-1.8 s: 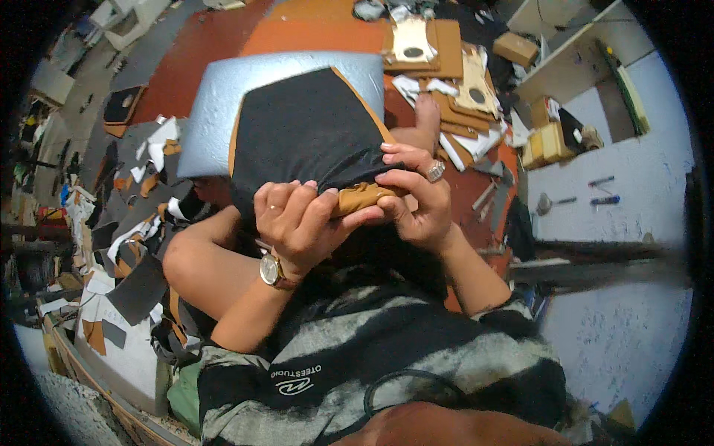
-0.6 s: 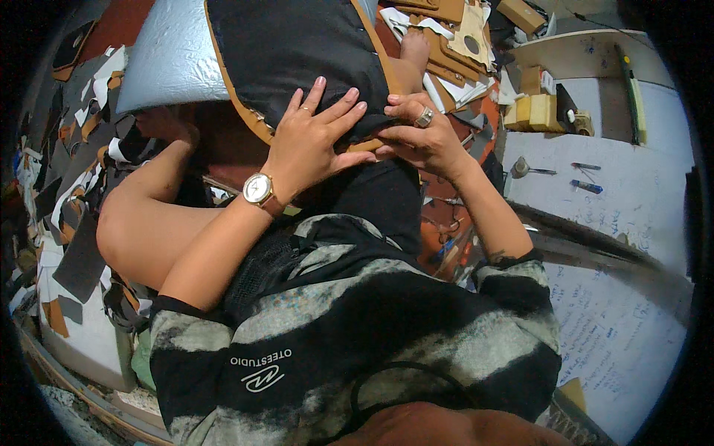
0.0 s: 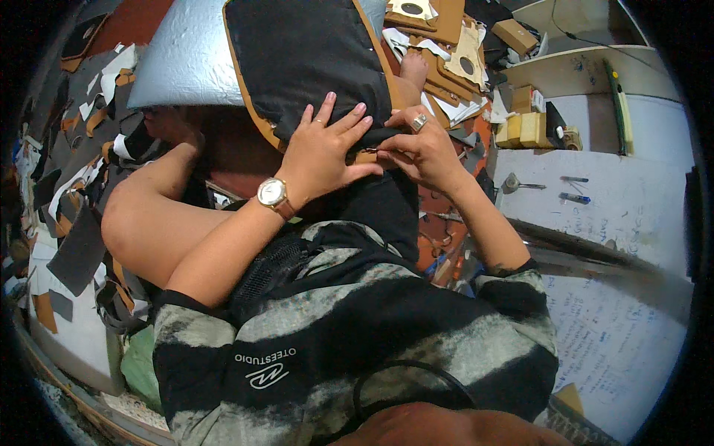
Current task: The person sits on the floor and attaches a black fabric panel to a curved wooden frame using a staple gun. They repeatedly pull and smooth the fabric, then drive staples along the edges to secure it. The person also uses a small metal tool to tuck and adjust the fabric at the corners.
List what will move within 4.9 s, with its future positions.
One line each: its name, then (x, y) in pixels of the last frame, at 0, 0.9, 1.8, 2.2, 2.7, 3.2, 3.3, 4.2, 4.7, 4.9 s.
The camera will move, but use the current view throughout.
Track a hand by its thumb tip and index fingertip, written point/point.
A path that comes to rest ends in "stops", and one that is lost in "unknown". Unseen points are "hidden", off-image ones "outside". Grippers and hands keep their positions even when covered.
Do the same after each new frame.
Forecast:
wooden panel with black fabric and tan trim: (310, 65) (308, 76) (319, 74) (320, 74) (320, 76) (336, 53) (339, 55) (342, 59) (335, 56) (334, 59)
yellow pneumatic staple gun: hidden hidden hidden hidden hidden (428, 192) (422, 194) (397, 201) stops
left hand: (370, 164)/(368, 120) (369, 161)/(366, 117) (378, 159)/(368, 118) (375, 158)/(368, 117) (371, 159)/(367, 118) (385, 103)/(384, 88) (378, 93)/(380, 83) (350, 166)/(376, 103) (374, 148)/(378, 99) (376, 139)/(380, 101)
right hand: (387, 156)/(383, 145) (385, 160)/(388, 147) (403, 190)/(410, 187) (384, 215)/(396, 209) (401, 163)/(413, 125) (416, 111)/(413, 91) (416, 119)/(410, 102) (380, 207)/(379, 209) stops

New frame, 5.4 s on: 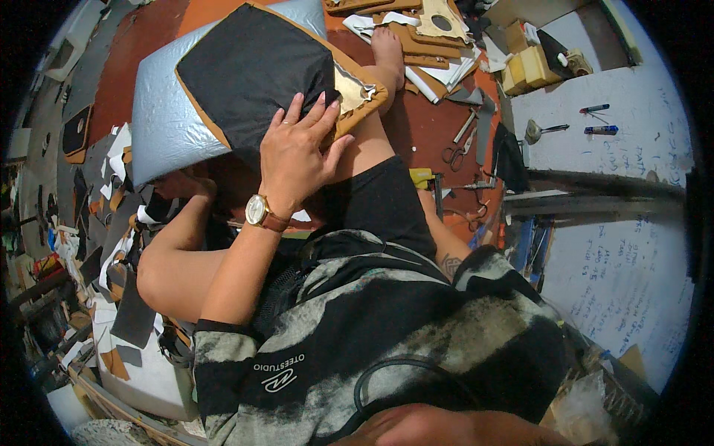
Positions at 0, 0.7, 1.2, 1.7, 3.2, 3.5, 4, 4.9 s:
yellow pneumatic staple gun: (426, 180) (427, 178) (430, 176) (408, 153) hidden (406, 222) (406, 222) hidden
orange-handled screwdriver: (503, 230) (503, 230) (503, 230) (503, 230) (503, 230) (503, 230) (503, 230) (516, 238)
left hand: (347, 138)/(338, 102) (345, 151)/(332, 125) (339, 141)/(331, 134) (342, 130)/(337, 123) (353, 139)/(327, 102) (338, 135)/(317, 98) (329, 131)/(311, 89) (317, 118)/(312, 85)
right hand: (411, 191)/(412, 193) (414, 190)/(424, 190) (421, 188)/(430, 188) (412, 193)/(408, 173) (411, 233)/(412, 220) (414, 223)/(414, 220) (472, 230)/(473, 234) (494, 244)/(502, 247)

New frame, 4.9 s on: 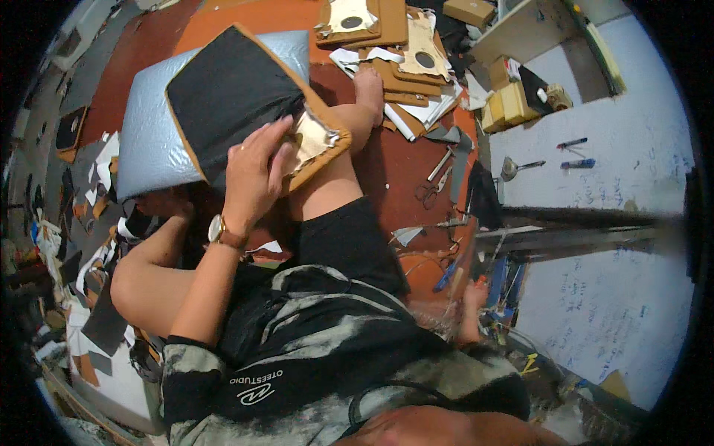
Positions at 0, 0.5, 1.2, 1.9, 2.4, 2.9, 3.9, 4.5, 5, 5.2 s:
wooden panel with black fabric and tan trim: (251, 109) (242, 112) (242, 117) (244, 114) (247, 131) (242, 132) stops
orange-handled screwdriver: (486, 271) (395, 205) (394, 215) (390, 208) (402, 205) (406, 214) (388, 199) (396, 193) (397, 191) (401, 202)
left hand: (286, 155)/(283, 122) (282, 151)/(284, 128) (285, 143)/(288, 120) (284, 187)/(285, 129) (297, 185)/(296, 150) (297, 182)/(295, 150) (290, 183)/(286, 150) (290, 184)/(286, 153) (280, 195)/(275, 163) (274, 194)/(271, 163)
right hand: (464, 278)/(473, 280) (425, 256)/(425, 233) (423, 267)/(413, 230) (414, 264)/(411, 230) (438, 261)/(429, 229) (446, 272)/(434, 241) (438, 248)/(421, 217) (420, 230)/(414, 210) (439, 235)/(428, 209) (442, 248)/(432, 224)

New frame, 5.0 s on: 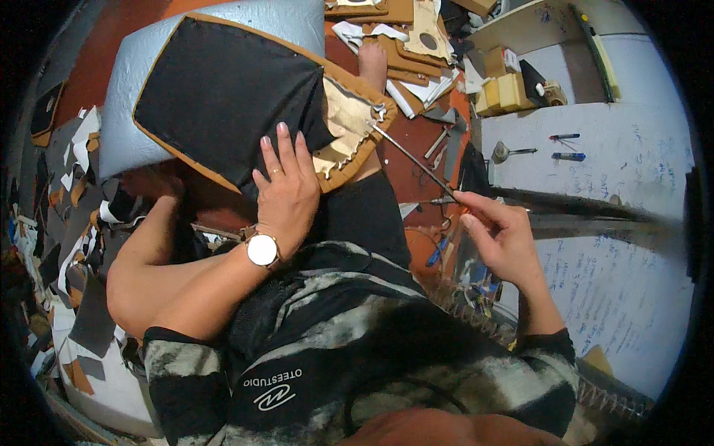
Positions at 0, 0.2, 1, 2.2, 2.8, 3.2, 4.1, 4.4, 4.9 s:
orange-handled screwdriver: (428, 172) (430, 183) (429, 177) (419, 182) (430, 182) (430, 183) (437, 178) (433, 184) (468, 172)
right hand: (469, 217)/(460, 192) (469, 229)/(460, 206) (481, 222)/(468, 197) (451, 228)/(446, 204) (470, 229)/(465, 205) (465, 221)/(457, 207) (480, 218)/(473, 195) (464, 225)/(460, 202) (477, 192)/(470, 169)

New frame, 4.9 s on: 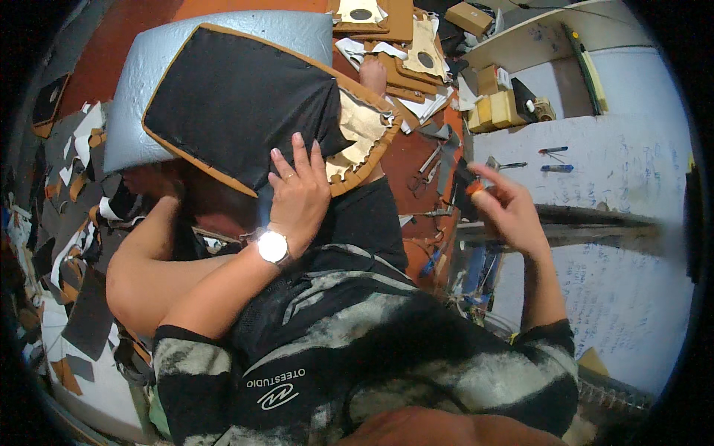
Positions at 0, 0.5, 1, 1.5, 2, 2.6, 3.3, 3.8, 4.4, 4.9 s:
orange-handled screwdriver: (466, 178) (399, 242) (394, 211) (380, 209) (378, 210) (377, 208) (373, 206) (412, 165) (445, 146) (445, 146)
left hand: (307, 172)/(310, 143) (294, 181)/(298, 141) (293, 175)/(295, 142) (286, 176)/(291, 140) (280, 179)/(283, 136) (280, 175)/(284, 136) (271, 172)/(273, 129) (260, 170)/(267, 125) (247, 186)/(242, 127) (259, 181)/(269, 128)
right hand: (474, 197)/(467, 177) (391, 246)/(393, 253) (392, 229)/(396, 232) (378, 233)/(381, 232) (380, 234)/(384, 234) (377, 234)/(383, 233) (373, 232)/(378, 233) (441, 215)/(442, 214) (474, 273)/(478, 273) (470, 273)/(475, 276)

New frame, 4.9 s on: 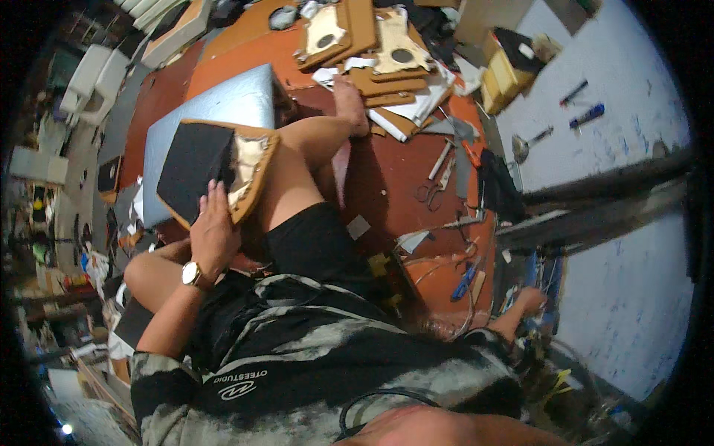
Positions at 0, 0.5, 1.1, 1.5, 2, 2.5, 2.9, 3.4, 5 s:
wooden panel with black fabric and tan trim: (214, 173) (214, 166) (207, 172) (205, 172) (207, 175) (206, 174) (206, 172) (206, 172) (174, 190)
blue-handled flat screwdriver: hidden (342, 204) (309, 179) (301, 178) (301, 178) (317, 182) (323, 190) (328, 191) (239, 211)
left hand: (225, 225)/(218, 183) (245, 211)/(239, 181) (249, 205)/(242, 179) (248, 213)/(243, 190) (250, 213)/(244, 189) (248, 213)/(243, 189) (247, 217)/(243, 193) (244, 219)/(239, 194) (177, 214)/(192, 204)
right hand: (531, 286)/(538, 290) (370, 239)/(358, 210) (350, 217)/(317, 188) (335, 212)/(311, 184) (319, 199)/(308, 182) (332, 206)/(331, 189) (343, 217)/(327, 194) (338, 213)/(340, 186) (278, 207)/(276, 202)

